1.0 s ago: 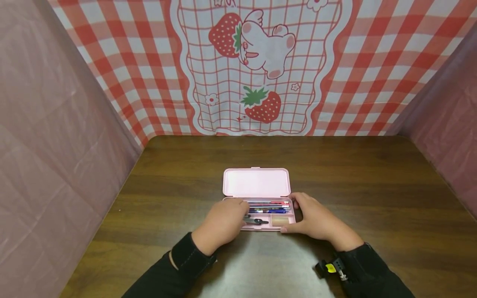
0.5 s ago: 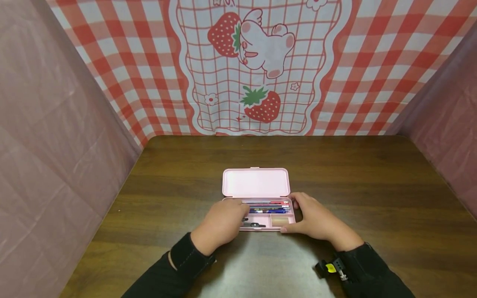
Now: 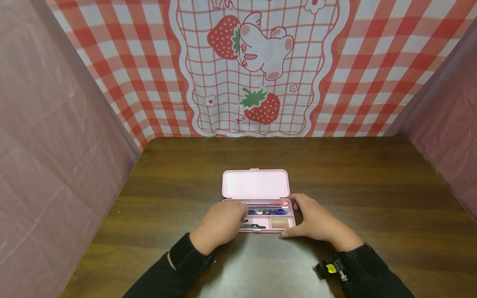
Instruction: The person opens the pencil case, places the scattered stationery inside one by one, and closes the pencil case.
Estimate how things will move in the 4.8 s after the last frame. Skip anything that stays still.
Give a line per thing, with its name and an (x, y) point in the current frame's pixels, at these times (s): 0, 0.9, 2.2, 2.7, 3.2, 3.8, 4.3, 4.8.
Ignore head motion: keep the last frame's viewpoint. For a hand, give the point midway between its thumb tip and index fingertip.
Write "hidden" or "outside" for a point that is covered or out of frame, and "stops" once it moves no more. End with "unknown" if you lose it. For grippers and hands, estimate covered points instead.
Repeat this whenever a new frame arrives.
pink pencil case: (256, 203) (256, 203) (257, 201) (258, 201) (258, 202) (259, 208) (260, 213) (259, 214)
left hand: (247, 218) (249, 218) (235, 167) (237, 167) (240, 169) (245, 185) (251, 205) (254, 213)

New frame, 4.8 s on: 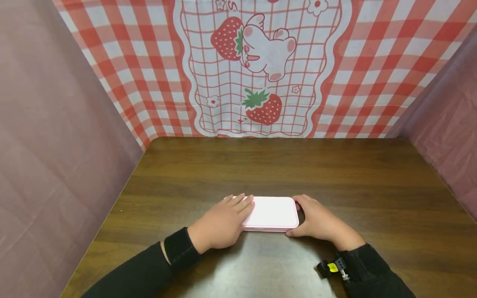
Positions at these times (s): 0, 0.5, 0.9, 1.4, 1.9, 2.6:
left hand: (255, 213) (261, 218) (268, 218) (267, 217) (268, 218) (239, 204)

